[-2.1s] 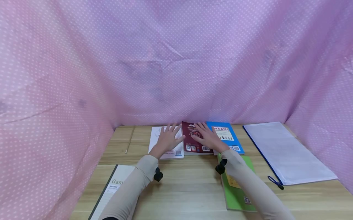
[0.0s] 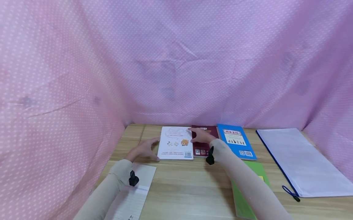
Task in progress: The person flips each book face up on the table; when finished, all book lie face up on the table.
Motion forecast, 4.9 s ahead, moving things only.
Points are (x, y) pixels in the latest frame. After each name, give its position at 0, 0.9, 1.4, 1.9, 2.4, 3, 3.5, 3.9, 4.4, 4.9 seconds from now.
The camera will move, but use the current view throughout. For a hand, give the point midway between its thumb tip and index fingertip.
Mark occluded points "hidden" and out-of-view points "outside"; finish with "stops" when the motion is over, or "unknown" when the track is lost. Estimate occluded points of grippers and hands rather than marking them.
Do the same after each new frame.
white book with cartoon cat cover: (176, 142) (174, 141) (173, 141) (169, 142) stops
right hand: (188, 136) (186, 134) (185, 134) (182, 135) (183, 135) (182, 135) (182, 135) (182, 134) (182, 130) (183, 130)

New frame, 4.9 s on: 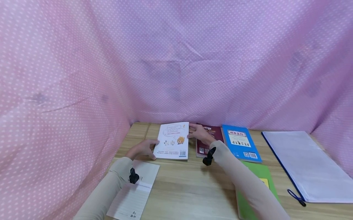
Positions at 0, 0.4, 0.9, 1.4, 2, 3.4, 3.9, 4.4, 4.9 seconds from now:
white book with cartoon cat cover: (173, 141) (172, 140) (173, 140) (175, 140) (178, 139) (176, 139) (174, 138) (168, 136) (163, 136)
left hand: (155, 152) (156, 152) (157, 152) (160, 154) (165, 155) (174, 147) (173, 135) (165, 129) (157, 128)
right hand: (187, 131) (187, 131) (187, 129) (187, 127) (188, 125) (182, 124) (176, 124) (169, 128) (164, 134)

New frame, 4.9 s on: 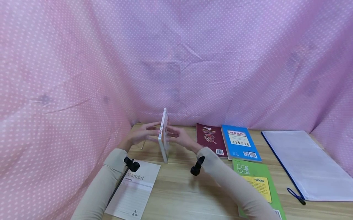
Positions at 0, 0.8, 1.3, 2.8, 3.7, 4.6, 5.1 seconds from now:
white book with cartoon cat cover: (164, 136) (159, 137) (156, 137) (161, 141) (170, 140) stops
left hand: (158, 128) (149, 129) (143, 130) (143, 138) (152, 139) (154, 141) (154, 142)
right hand: (164, 133) (160, 140) (160, 144) (168, 148) (178, 146) stops

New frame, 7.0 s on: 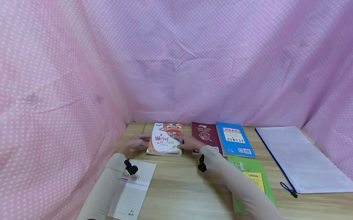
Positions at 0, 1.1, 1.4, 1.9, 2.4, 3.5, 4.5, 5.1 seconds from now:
left hand: (149, 142) (150, 137) (161, 132) (183, 135) (194, 141) (193, 145) (191, 147) (191, 149)
right hand: (174, 143) (176, 139) (180, 131) (201, 126) (213, 129) (213, 132) stops

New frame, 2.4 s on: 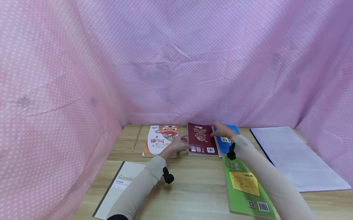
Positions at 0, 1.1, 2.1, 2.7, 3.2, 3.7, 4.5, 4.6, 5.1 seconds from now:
left hand: (189, 142) (189, 146) (187, 148) stops

